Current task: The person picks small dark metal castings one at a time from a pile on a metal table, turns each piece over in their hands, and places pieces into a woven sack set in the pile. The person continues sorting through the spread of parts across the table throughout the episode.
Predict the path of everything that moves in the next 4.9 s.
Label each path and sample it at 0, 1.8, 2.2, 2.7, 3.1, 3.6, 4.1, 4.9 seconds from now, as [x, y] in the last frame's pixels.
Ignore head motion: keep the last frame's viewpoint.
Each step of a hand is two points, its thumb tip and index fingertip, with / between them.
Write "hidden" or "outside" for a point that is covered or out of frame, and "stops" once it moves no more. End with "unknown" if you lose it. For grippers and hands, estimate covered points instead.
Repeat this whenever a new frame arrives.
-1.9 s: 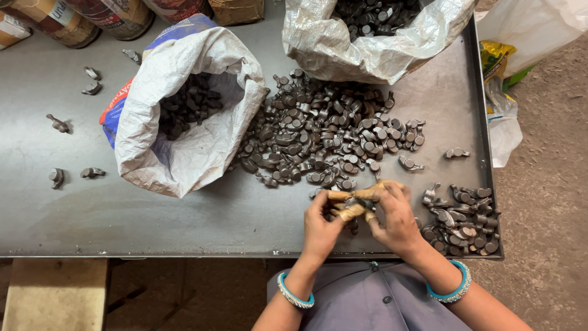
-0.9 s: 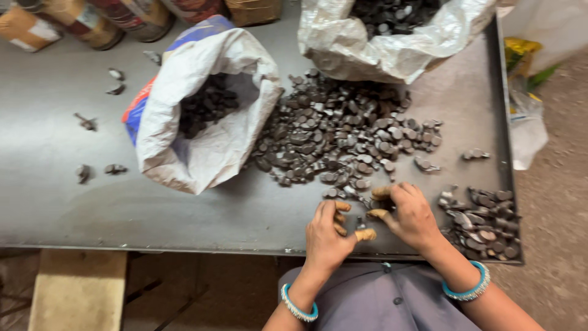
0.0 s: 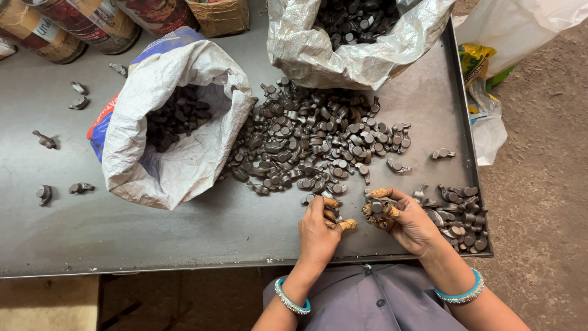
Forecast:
bunch of dark metal castings: hidden hidden [225, 164] [223, 160] [260, 191] [288, 195] [288, 193] hidden
left hand: [340, 223]/[330, 206] [273, 200]/[241, 185] [229, 182]/[196, 167] [237, 183]/[203, 155] [270, 211]/[236, 178] [287, 213]/[258, 182] [290, 214]/[262, 184] [349, 220]/[341, 208]

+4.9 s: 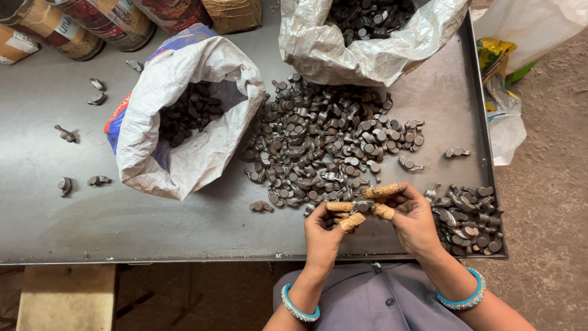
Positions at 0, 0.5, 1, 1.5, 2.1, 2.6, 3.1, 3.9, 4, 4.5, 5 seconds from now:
small dark metal casting: [362, 207] [363, 213] [366, 219] [309, 223] hidden hidden hidden hidden hidden hidden hidden
small dark metal casting: hidden hidden hidden hidden [374, 222] [378, 216] [372, 218] [354, 231] [332, 238] hidden hidden
left hand: [355, 219]/[348, 207] [349, 215]/[348, 214] [350, 215]/[354, 219] [331, 220]/[327, 217] [343, 228]/[331, 222] [350, 215]/[341, 211] [355, 223]/[351, 220] [341, 211]/[353, 223] [333, 209]/[344, 223] [305, 212]/[307, 209] [339, 226]/[335, 217]
right hand: [379, 208]/[382, 191] [379, 212]/[375, 198] [377, 216]/[374, 211] [370, 226]/[366, 202] [377, 233]/[368, 211] [388, 221]/[386, 203] [381, 222]/[379, 204] [370, 238]/[365, 222] [364, 240]/[359, 223] [360, 231]/[349, 213] [362, 230]/[349, 218]

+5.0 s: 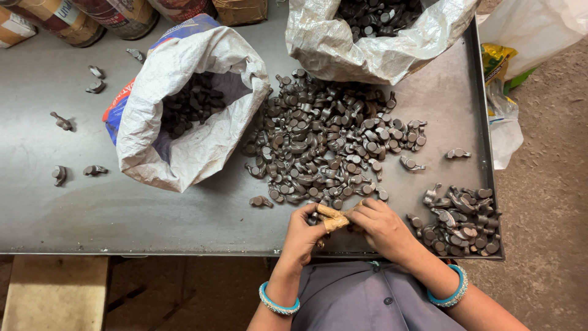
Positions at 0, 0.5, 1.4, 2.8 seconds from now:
small dark metal casting: [359, 216] [363, 212] [367, 215] [383, 206]
left hand: [338, 222]/[335, 214] [356, 232]/[345, 220] [349, 212]/[355, 214] [354, 218]/[355, 211]
right hand: [361, 227]/[349, 214] [376, 211]/[375, 199] [380, 213]/[374, 202] [396, 209]/[392, 195]

